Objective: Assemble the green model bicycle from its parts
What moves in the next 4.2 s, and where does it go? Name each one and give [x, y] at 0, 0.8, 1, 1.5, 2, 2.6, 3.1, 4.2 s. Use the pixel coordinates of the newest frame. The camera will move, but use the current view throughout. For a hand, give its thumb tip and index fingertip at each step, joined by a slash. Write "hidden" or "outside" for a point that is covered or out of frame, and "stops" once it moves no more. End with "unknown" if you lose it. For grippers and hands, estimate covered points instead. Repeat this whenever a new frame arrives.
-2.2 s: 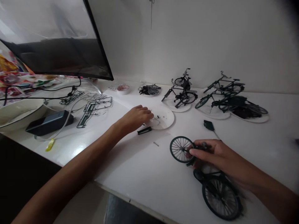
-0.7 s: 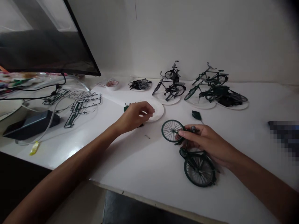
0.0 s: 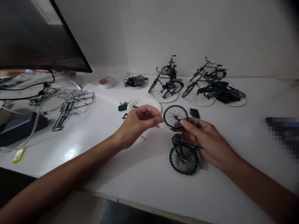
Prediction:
green model bicycle: [182, 139] [183, 137] [183, 138] [183, 138] [182, 142] [182, 150] [183, 152] [189, 152]
left hand: [163, 119]/[160, 116] [169, 126]/[162, 124] [168, 126]/[161, 123] [167, 125]/[160, 123] [167, 125]/[160, 123] [167, 126]/[163, 119] [170, 136]/[169, 120] [164, 145]/[177, 140]
right hand: [180, 120]/[179, 122] [183, 118]/[181, 121] [183, 119]/[182, 122] [183, 119]/[182, 122] [178, 122]/[178, 125] [174, 128]/[171, 131] [176, 129]/[173, 133] [177, 127]/[178, 128]

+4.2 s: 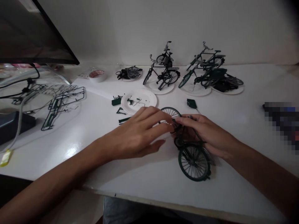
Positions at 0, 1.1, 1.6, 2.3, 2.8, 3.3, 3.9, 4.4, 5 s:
green model bicycle: [185, 143] [187, 148] [187, 148] [187, 149] stops
small silver pin: hidden [140, 132] [140, 132] [140, 132] [140, 132] [140, 132] [140, 132] [140, 132] [146, 127]
left hand: [160, 138]/[173, 132] [150, 118]/[154, 114] [163, 140]/[175, 132] [160, 137]/[173, 129] [155, 130]/[167, 122] [132, 103]/[134, 101] [135, 128]/[139, 125] [127, 103]/[130, 102] [141, 128]/[145, 130]
right hand: [174, 119]/[175, 120] [173, 121]/[174, 124] [172, 121]/[173, 125] [173, 121]/[175, 122] [174, 122]/[173, 123] [173, 123]/[175, 126] stops

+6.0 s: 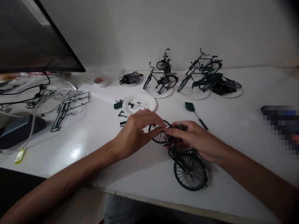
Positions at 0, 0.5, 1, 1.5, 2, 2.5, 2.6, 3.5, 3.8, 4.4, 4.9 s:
left hand: [165, 129]/[166, 129] [161, 130]/[164, 129] [161, 153]/[169, 161] [161, 173]/[167, 184] [171, 173]/[164, 195] [172, 174]/[168, 192] [160, 160]/[163, 175] [164, 127]/[165, 126] [165, 128]/[167, 129] [163, 129]/[165, 129] [162, 131]/[165, 130]
right hand: [164, 129]/[164, 133] [165, 128]/[166, 132] [167, 128]/[170, 130] [166, 128]/[168, 132] [165, 128]/[167, 133] [165, 129]/[166, 132] stops

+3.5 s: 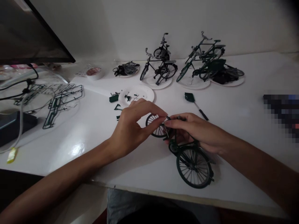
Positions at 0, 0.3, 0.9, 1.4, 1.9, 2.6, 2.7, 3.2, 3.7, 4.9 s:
green model bicycle: [179, 147] [179, 148] [180, 148] [179, 147] [185, 138] [184, 138] [185, 138] [186, 140] [183, 143] [174, 139]
left hand: [163, 119]/[165, 117] [165, 120]/[166, 120] [162, 120]/[164, 121] [161, 122]/[164, 121] [163, 122]/[165, 123] [163, 121]/[167, 119] [164, 122]/[169, 122] [167, 131]/[164, 111] [166, 135]/[170, 124] [165, 130]/[165, 112]
right hand: [162, 121]/[162, 124] [163, 121]/[162, 126] [164, 121]/[163, 125] [164, 121]/[164, 124] [173, 122]/[176, 125] [173, 119]/[173, 124] [174, 120]/[174, 124] [176, 124]/[177, 127] [172, 127]/[172, 123] [172, 128]/[170, 119]

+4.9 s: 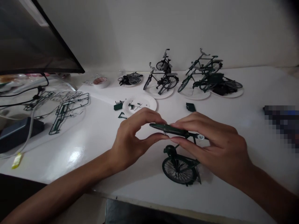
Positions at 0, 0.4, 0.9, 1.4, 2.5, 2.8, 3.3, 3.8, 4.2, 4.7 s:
green model bicycle: [178, 151] [179, 149] [184, 159] [178, 163] [179, 136] [178, 136] [179, 134] [177, 136] [176, 135] [179, 140]
left hand: [168, 141]/[168, 124] [163, 138]/[168, 133] [163, 145]/[168, 149] [168, 148]/[160, 158] [167, 129]/[167, 128] [168, 130]/[167, 128] [168, 135]/[167, 126] [168, 136]/[165, 129] [168, 135]/[165, 126] [171, 142]/[180, 137]
right hand: [175, 140]/[173, 131] [178, 144]/[174, 129] [190, 143]/[177, 134] [176, 148]/[173, 152] [174, 133]/[176, 134] [172, 137]/[178, 136] [174, 136]/[177, 128] [173, 139]/[173, 135] [171, 139]/[172, 136] [174, 144]/[178, 145]

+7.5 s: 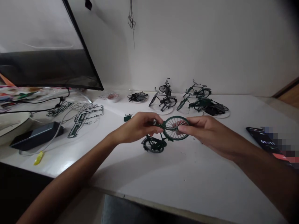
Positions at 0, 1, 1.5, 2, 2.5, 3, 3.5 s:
green model bicycle: [164, 133] [157, 144] [157, 151] [161, 148] stops
left hand: [165, 131]/[165, 128] [129, 104]/[129, 106] [130, 113]/[132, 113] [138, 118]/[142, 117] [138, 117]/[141, 118] [147, 118]/[150, 119] [148, 121]/[150, 123]
right hand: [178, 127]/[172, 129] [173, 145]/[169, 144] [173, 145]/[174, 148] [174, 140]/[173, 145] [173, 137]/[175, 140] [173, 133]/[170, 136] [172, 136]/[171, 136]

